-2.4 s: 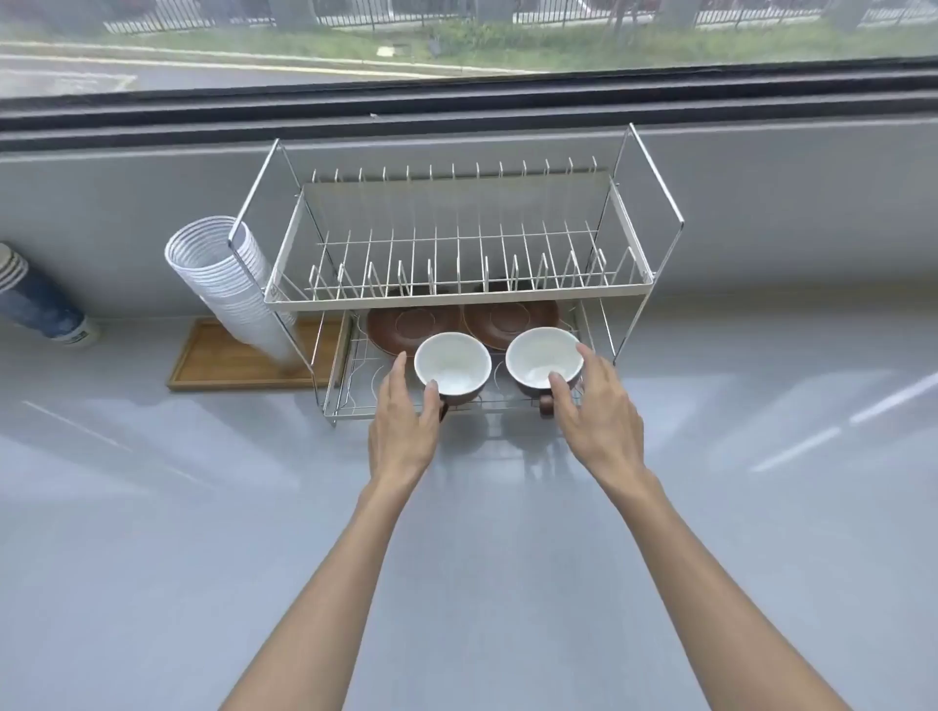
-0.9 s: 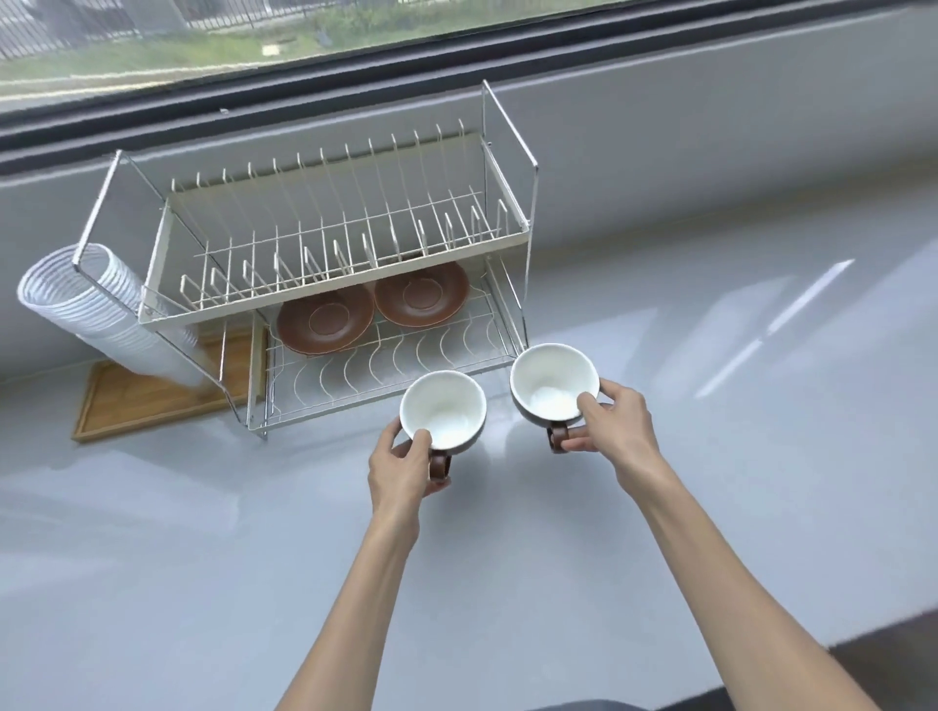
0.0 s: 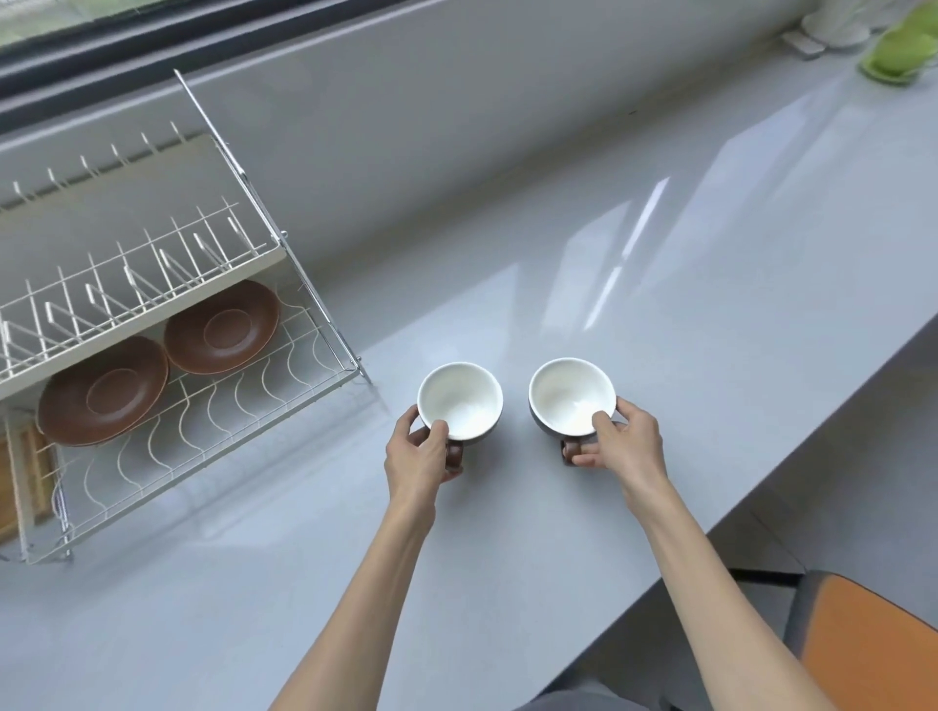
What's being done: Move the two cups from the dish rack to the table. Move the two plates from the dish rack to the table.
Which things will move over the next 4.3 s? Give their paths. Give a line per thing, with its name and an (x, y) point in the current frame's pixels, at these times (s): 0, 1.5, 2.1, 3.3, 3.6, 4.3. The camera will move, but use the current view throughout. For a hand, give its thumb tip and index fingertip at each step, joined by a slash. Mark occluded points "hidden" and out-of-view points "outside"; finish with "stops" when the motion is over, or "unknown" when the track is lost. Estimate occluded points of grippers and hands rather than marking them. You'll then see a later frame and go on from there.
brown cup with white interior: (460, 403) (459, 413) (453, 423) stops
brown saucer: (223, 327) (223, 327) (223, 327) (221, 325) (231, 328) (251, 358)
left hand: (439, 432)/(424, 404) (436, 439)/(423, 416) (241, 495)/(232, 458) (177, 346)/(153, 339) (178, 337)/(153, 334) (194, 391)/(163, 371)
right hand: (602, 426)/(587, 403) (582, 420)/(607, 383) (326, 432)/(326, 397) unknown

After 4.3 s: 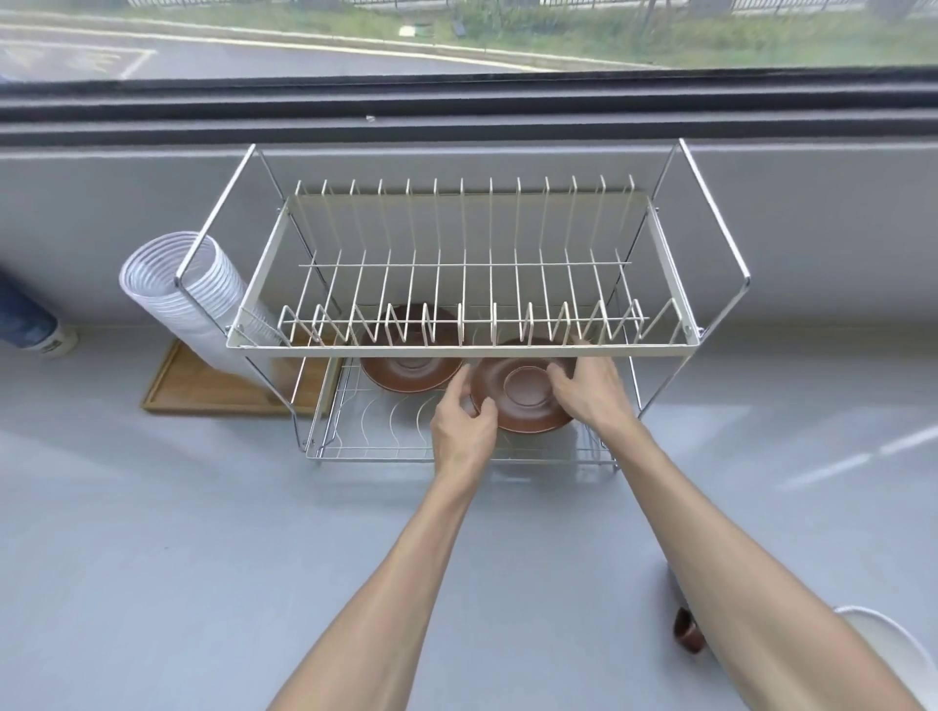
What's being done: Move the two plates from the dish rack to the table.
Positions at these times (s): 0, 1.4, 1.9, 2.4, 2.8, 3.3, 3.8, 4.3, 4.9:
brown saucer: (526, 386) (580, 650) outside outside outside outside stops
left hand: (489, 401)/(470, 365) (525, 665)/(522, 617) outside outside outside outside/(607, 665) (433, 559)/(424, 493) (397, 444)/(380, 397) (385, 355)/(365, 344)
right hand: (557, 367)/(570, 368) outside/(672, 659) outside outside outside outside/(671, 669) (489, 560)/(503, 504) (447, 433)/(468, 380) (427, 353)/(453, 337)

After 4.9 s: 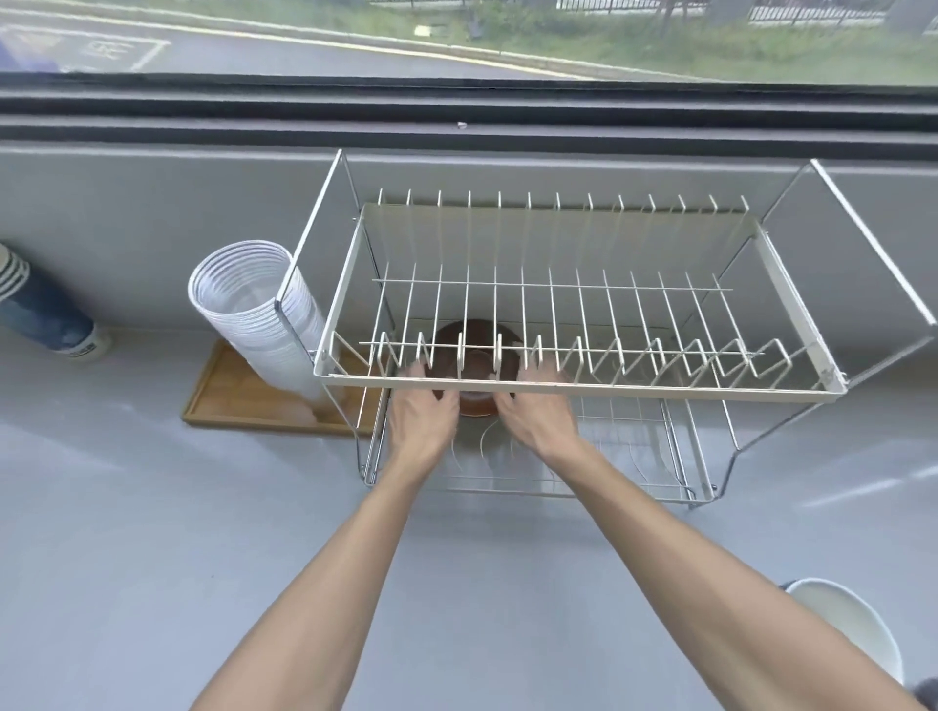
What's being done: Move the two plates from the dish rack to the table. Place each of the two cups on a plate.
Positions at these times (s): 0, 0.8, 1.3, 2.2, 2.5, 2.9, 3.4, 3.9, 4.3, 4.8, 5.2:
brown cup with white interior: (928, 695) (928, 695) (928, 695) (928, 695) (928, 695) (928, 695) (928, 695) (928, 695) (928, 695) outside (922, 702)
brown saucer: (476, 367) (486, 401) (542, 480) outside outside outside outside stops
left hand: (452, 377)/(427, 363) (449, 386)/(445, 384) (502, 467)/(489, 432) outside/(587, 667) outside/(607, 698) outside/(615, 693) outside/(612, 687) outside/(700, 703) outside outside outside/(937, 671)
right hand: (497, 376)/(519, 359) (514, 389)/(525, 376) (584, 478)/(600, 449) outside outside outside outside outside outside outside outside

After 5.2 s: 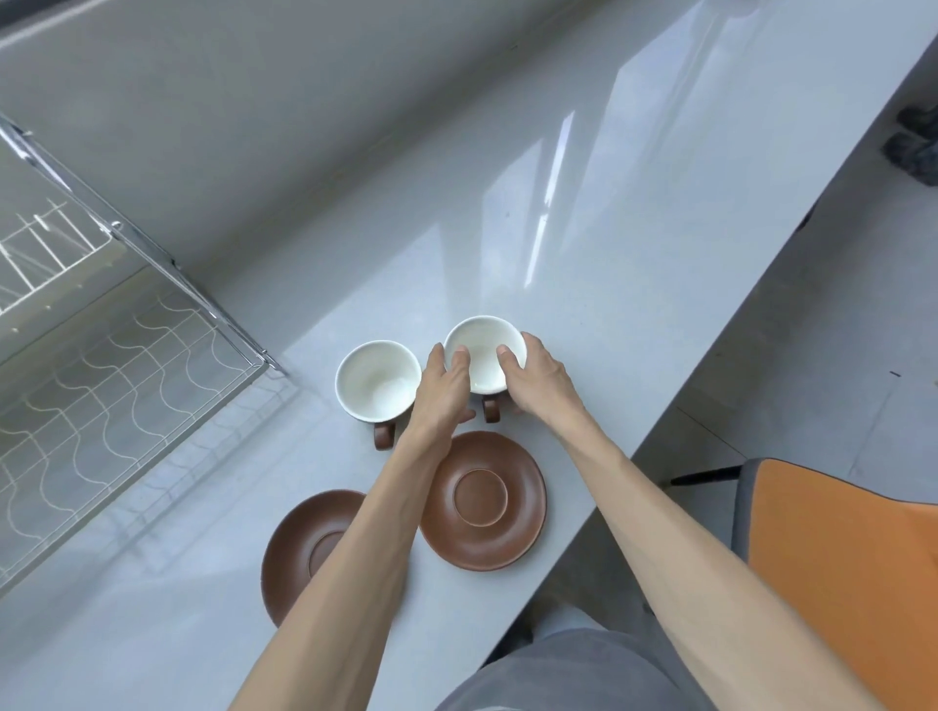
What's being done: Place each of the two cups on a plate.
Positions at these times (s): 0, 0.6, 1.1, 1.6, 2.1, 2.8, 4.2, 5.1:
brown cup with white interior: (378, 383) (378, 383) (378, 383) (378, 383) (378, 383) (378, 383) (376, 397) (316, 536)
brown cup with white interior: (485, 356) (490, 358) (483, 417) (482, 492) (481, 502) (475, 510) stops
left hand: (460, 347)/(440, 341) (451, 362)/(446, 340) (440, 440)/(442, 406) (438, 509)/(443, 474) (439, 517)/(443, 483) (353, 458)/(359, 426) (344, 407)/(343, 385) (286, 561)/(275, 530)
right hand: (502, 346)/(519, 336) (526, 348)/(519, 340) (534, 417)/(517, 391) (533, 486)/(513, 457) (531, 488)/(514, 459) (434, 406)/(443, 379) (391, 385)/(403, 362) (333, 515)/(346, 475)

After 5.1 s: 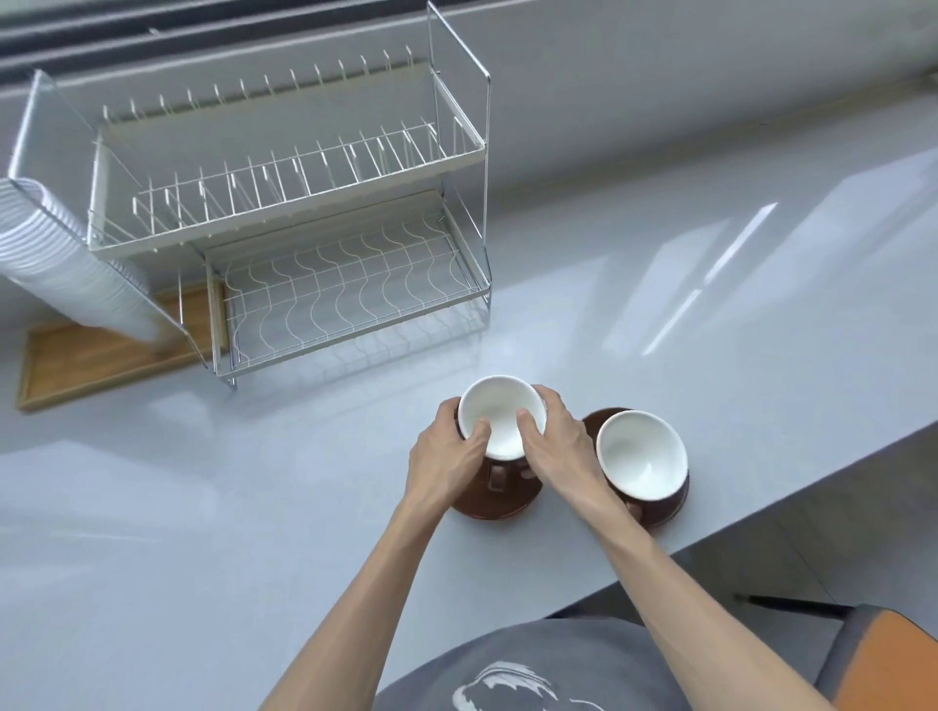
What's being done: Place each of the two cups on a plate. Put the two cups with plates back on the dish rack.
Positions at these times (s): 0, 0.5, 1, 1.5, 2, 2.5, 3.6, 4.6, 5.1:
brown cup with white interior: (501, 421) (489, 450) (486, 447) (489, 449) (488, 449) (488, 449) (420, 329) (397, 239) (397, 231)
brown saucer: (495, 472) (495, 472) (495, 472) (495, 472) (488, 462) (490, 463) (428, 355) (404, 261) (404, 251)
left hand: (484, 423)/(471, 403) (475, 458)/(459, 440) (475, 452)/(456, 430) (471, 446)/(457, 433) (444, 445)/(446, 441) (449, 432)/(454, 437) (370, 330)/(383, 317) (359, 242)/(371, 246) (364, 224)/(374, 228)
right hand: (521, 411)/(531, 391) (509, 438)/(517, 415) (503, 432)/(508, 408) (520, 426)/(511, 415) (529, 417)/(521, 417) (522, 411)/(522, 443) (455, 295)/(453, 319) (423, 212)/(412, 223) (417, 199)/(417, 223)

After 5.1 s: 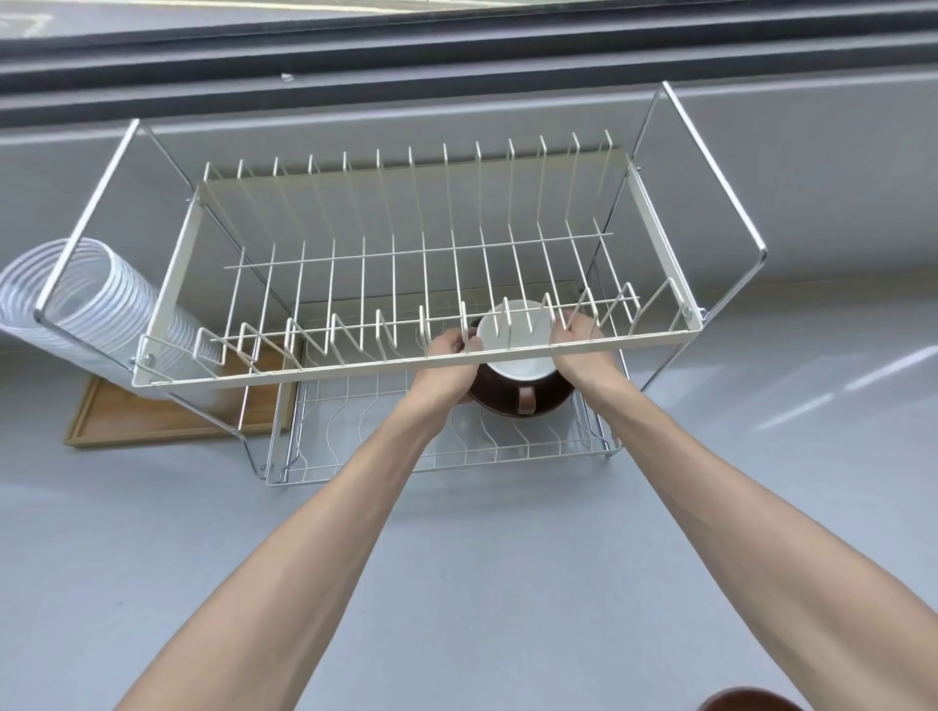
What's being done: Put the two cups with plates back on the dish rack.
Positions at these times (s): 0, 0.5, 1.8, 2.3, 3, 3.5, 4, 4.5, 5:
brown cup with white interior: outside outside outside outside outside outside outside (569, 710) (425, 629)
brown saucer: (747, 701) (747, 701) (747, 701) (747, 701) outside (705, 708) (649, 647) (544, 607) (455, 564)
left hand: (481, 335)/(492, 341) (487, 345)/(489, 357) outside/(708, 632) outside/(743, 710) outside outside (668, 710)/(663, 672) (511, 682)/(518, 638) (367, 612)/(393, 571)
right hand: (555, 312)/(545, 337) (559, 317)/(550, 316) outside/(817, 667) outside outside outside outside/(749, 682) (628, 644)/(597, 606) (488, 566)/(473, 577)

